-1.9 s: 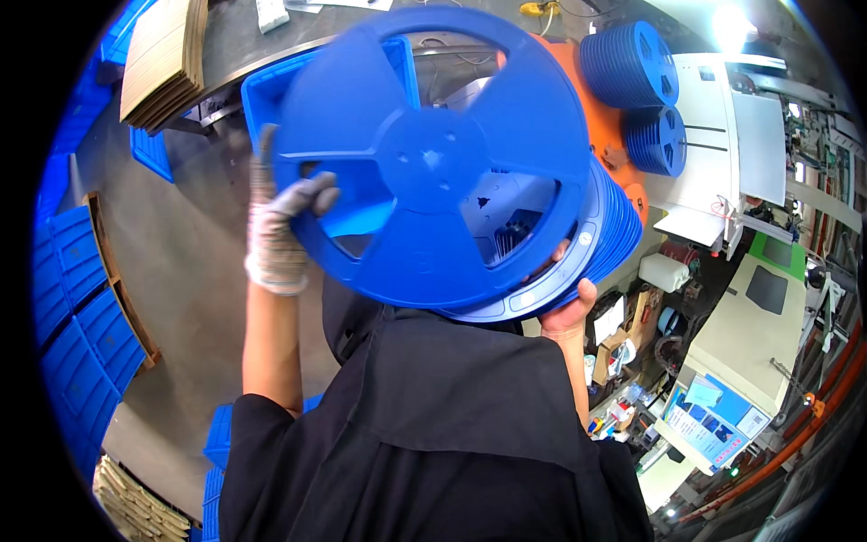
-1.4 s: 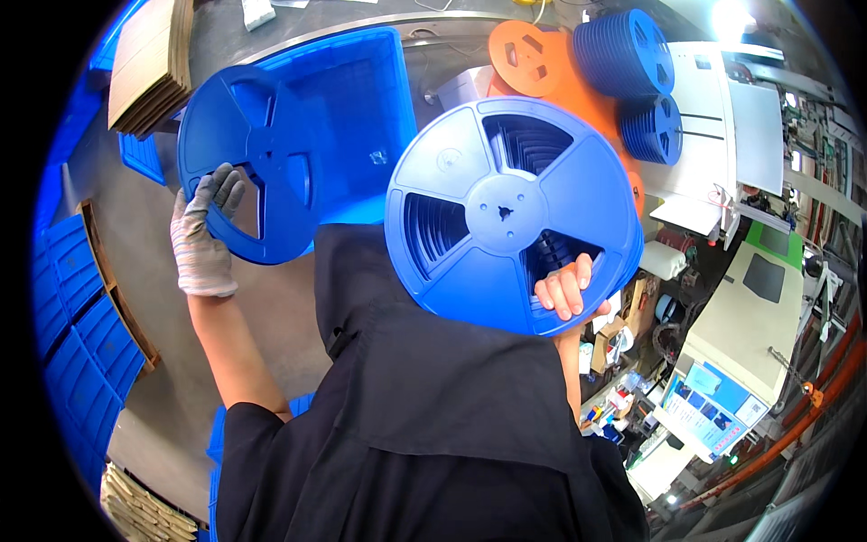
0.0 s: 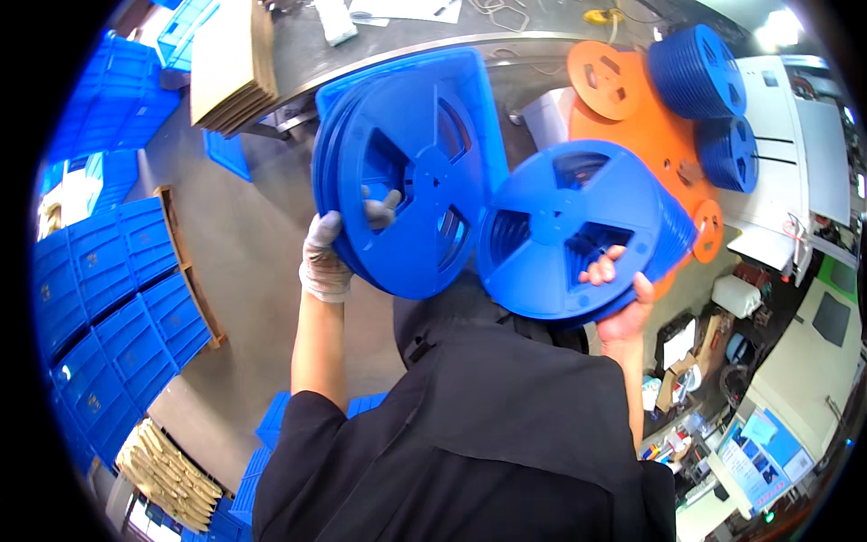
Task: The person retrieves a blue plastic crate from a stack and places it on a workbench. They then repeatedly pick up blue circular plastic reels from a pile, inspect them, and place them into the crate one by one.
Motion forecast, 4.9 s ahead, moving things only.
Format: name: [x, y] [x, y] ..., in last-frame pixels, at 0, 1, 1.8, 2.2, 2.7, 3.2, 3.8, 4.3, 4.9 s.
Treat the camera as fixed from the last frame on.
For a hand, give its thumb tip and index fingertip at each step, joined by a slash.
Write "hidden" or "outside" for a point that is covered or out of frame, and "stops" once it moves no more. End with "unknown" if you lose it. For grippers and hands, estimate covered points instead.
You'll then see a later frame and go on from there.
small bunch of blue plastic reels: [404, 183] [357, 195] [513, 188] [405, 181] [355, 159] [330, 196] [465, 173] [425, 175] [319, 136]
stack of blue plastic reels: [580, 230] [585, 243] [599, 224] [567, 227] [562, 233] [574, 224] [568, 210] [555, 228] [542, 235]
left hand: [328, 219]/[368, 189] [336, 183]/[347, 183] [546, 282]/[537, 241] [341, 214]/[368, 189] [264, 250]/[277, 203] [327, 182]/[337, 184] [488, 267]/[498, 231] [387, 204]/[406, 201] [244, 235]/[254, 198]
right hand: [642, 279]/[614, 251] [668, 337]/[650, 319] [586, 263]/[569, 228] [611, 259]/[589, 237] [637, 269]/[614, 253] [661, 321]/[638, 301] [602, 233]/[575, 216] [594, 253]/[572, 235] [616, 270]/[600, 255]

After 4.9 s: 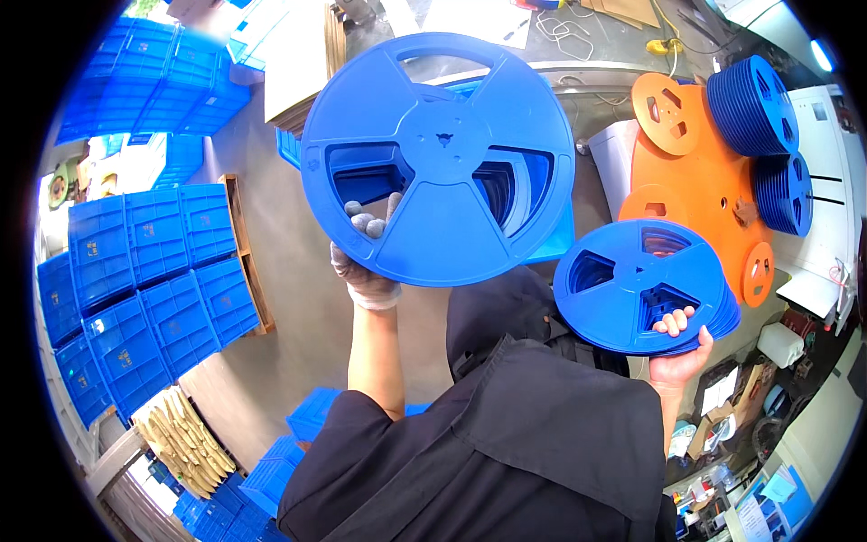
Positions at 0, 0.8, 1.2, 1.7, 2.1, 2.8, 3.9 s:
small bunch of blue plastic reels: [439, 153] [459, 199] [466, 199] [465, 213] [504, 180] [514, 198] [437, 210]
stack of blue plastic reels: [642, 285] [646, 276] [649, 282] [659, 278] [645, 259] [631, 259] [648, 257]
left hand: [342, 249]/[356, 209] [361, 263]/[394, 217] [371, 254]/[404, 208] [420, 201]/[440, 193] [525, 261]/[530, 240] [487, 219]/[503, 213] [415, 208]/[432, 195]
right hand: [704, 328]/[691, 311] [723, 345]/[704, 338] [716, 351]/[702, 344] [725, 376]/[701, 369] [719, 296]/[691, 290] [672, 280]/[649, 269] [717, 353]/[699, 346]

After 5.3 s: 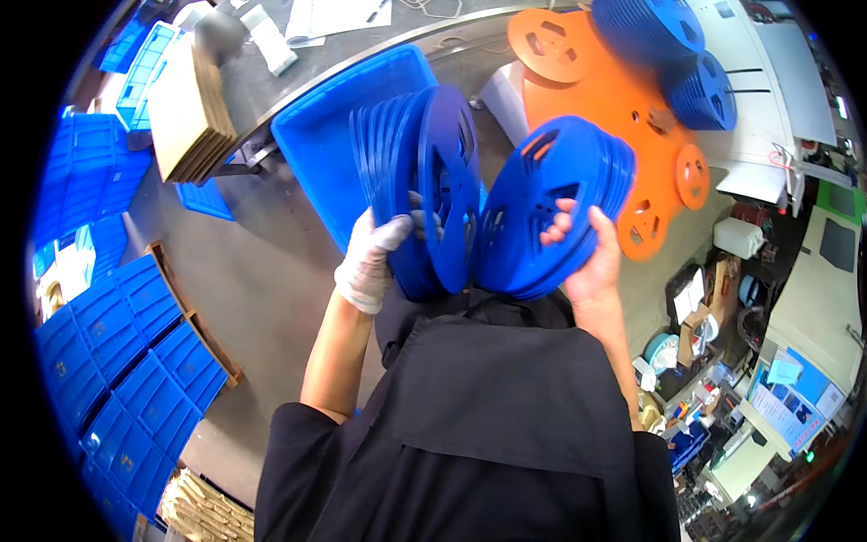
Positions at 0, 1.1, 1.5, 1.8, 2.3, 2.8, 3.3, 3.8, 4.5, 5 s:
small bunch of blue plastic reels: [417, 190] [336, 185] [383, 161] [417, 147] [449, 161] [447, 160] [448, 162] [440, 160] stops
stack of blue plastic reels: [555, 206] [556, 212] [531, 223] [528, 227] [523, 225] [523, 223] [519, 215] [516, 212] [515, 201] [510, 197]
blue plastic crate: [366, 146] [366, 146] [366, 146] [366, 146] [366, 146] [366, 146] [366, 146] [387, 146] [382, 144] [375, 146]
left hand: [409, 222]/[418, 200] [275, 280]/[277, 235] [398, 168]/[399, 159] [429, 167]/[430, 160] [445, 169]/[431, 168] [440, 162]/[426, 164] [434, 169]/[421, 167] [366, 81]/[358, 62] [356, 75]/[357, 70] [385, 116]/[373, 99]
right hand: [596, 208]/[564, 202] [628, 216]/[608, 216] [577, 244]/[559, 247] [566, 255]/[548, 261] [556, 254]/[539, 258] [552, 252]/[539, 255] [549, 242]/[535, 245] [547, 239]/[533, 243] [541, 230]/[528, 232] [535, 230]/[521, 231]

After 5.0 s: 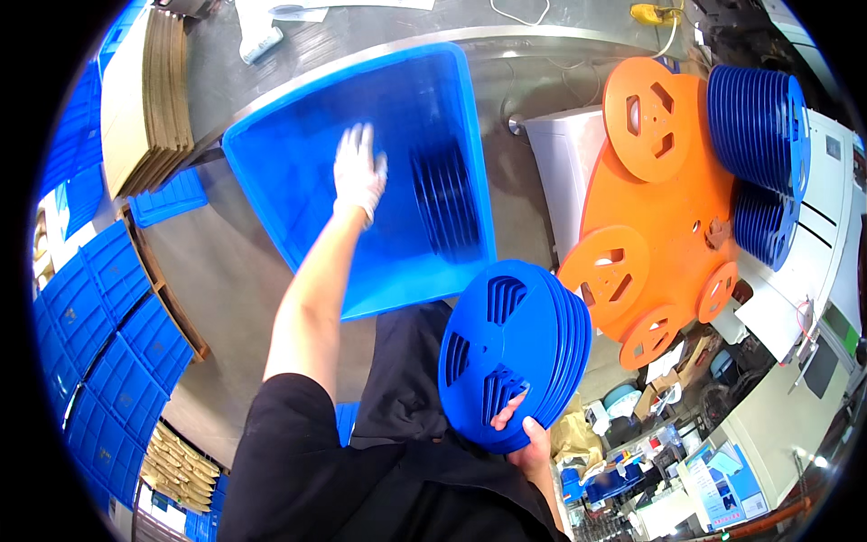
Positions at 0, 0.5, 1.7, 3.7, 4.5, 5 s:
stack of blue plastic reels: [515, 355] [525, 364] [605, 452] [650, 510] [626, 465] [645, 438]
small bunch of blue plastic reels: hidden hidden hidden [363, 419] [351, 479] [287, 483]
left hand: [382, 154]/[368, 127] [400, 237]/[395, 235] [448, 381]/[443, 362] [408, 460]/[435, 399] [331, 481]/[421, 490] [272, 496]/[339, 482]
right hand: [527, 422]/[513, 401] [576, 424]/[544, 419] [686, 496]/[651, 495] outside [658, 509]/[663, 461] [670, 523]/[677, 482]

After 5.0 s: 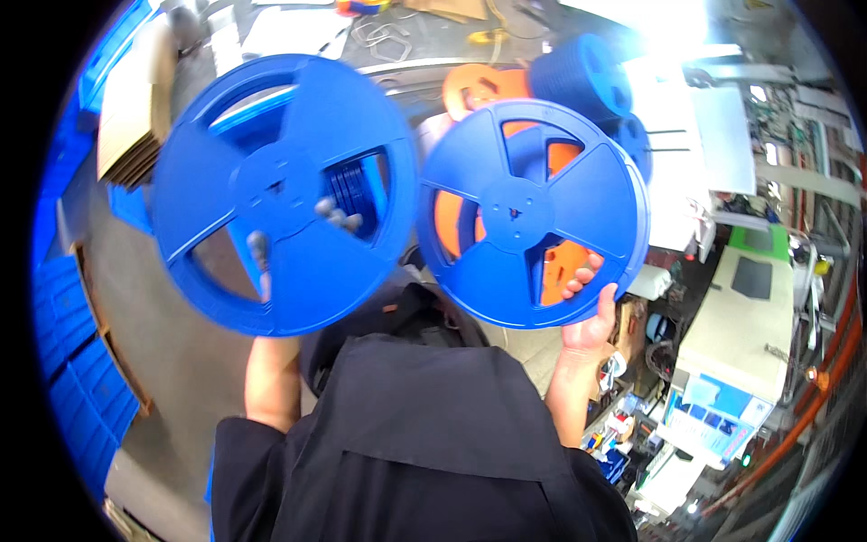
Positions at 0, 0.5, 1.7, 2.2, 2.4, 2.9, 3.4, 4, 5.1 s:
stack of blue plastic reels: [531, 214] [528, 200] [551, 221] [555, 197] [548, 197] [539, 167] [360, 210] [312, 210] [248, 191]
small bunch of blue plastic reels: [283, 194] [264, 200] [338, 195] [280, 205] [263, 219] [282, 207] hidden hidden hidden
left hand: [254, 235]/[320, 196] [255, 234]/[300, 188] [317, 229]/[376, 197] [257, 243]/[308, 198] [246, 257]/[294, 209] [313, 240]/[331, 213] [372, 253]/[409, 219] [344, 253]/[385, 204] [271, 255]/[283, 218]
right hand: [617, 285]/[594, 256] [630, 292]/[608, 258] [615, 256]/[599, 241] [637, 293]/[624, 274] [635, 292]/[620, 275] [612, 275]/[590, 219] [309, 351]/[266, 300] [366, 308]/[414, 197] [288, 267]/[302, 186]

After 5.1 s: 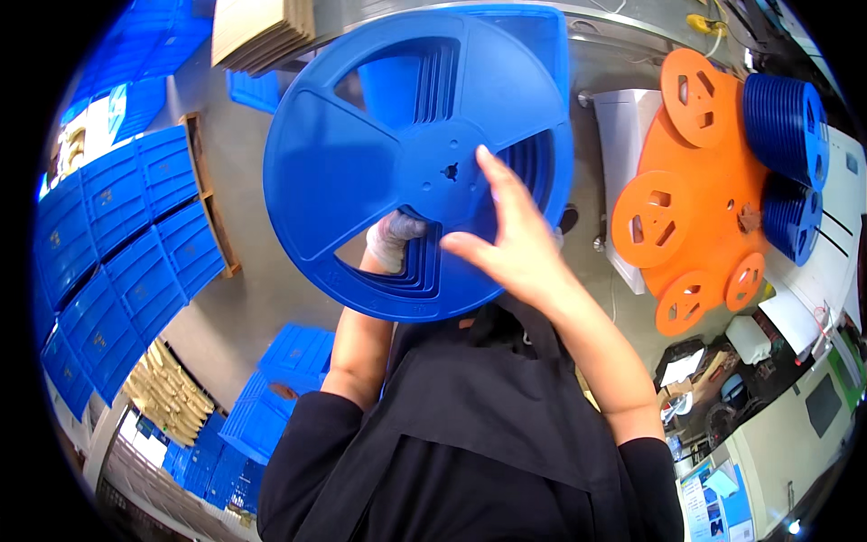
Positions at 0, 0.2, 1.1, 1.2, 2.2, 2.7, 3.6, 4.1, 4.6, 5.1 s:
stack of blue plastic reels: [423, 168] [428, 137] [503, 127] [504, 120] stops
stack of blue plastic reels: [797, 130] [797, 130] [797, 130] [797, 130] [799, 132] [795, 131] [766, 162] [670, 207] [649, 204] [687, 215]
left hand: [428, 225]/[453, 172] [438, 189]/[445, 168] [465, 140]/[476, 150] [467, 136]/[468, 153] [460, 248]/[460, 245] [474, 253]/[468, 246] [478, 248]/[470, 240] [439, 247]/[430, 237] [427, 242]/[421, 228] [463, 238]/[458, 227]
right hand: [447, 244]/[492, 147] [449, 206]/[479, 142] [528, 208]/[524, 199] [551, 216]/[547, 209] [770, 89]/[770, 96] [755, 92]/[753, 95] [729, 177]/[728, 168] [628, 247]/[627, 230] [600, 250]/[597, 243] [633, 247]/[635, 232]

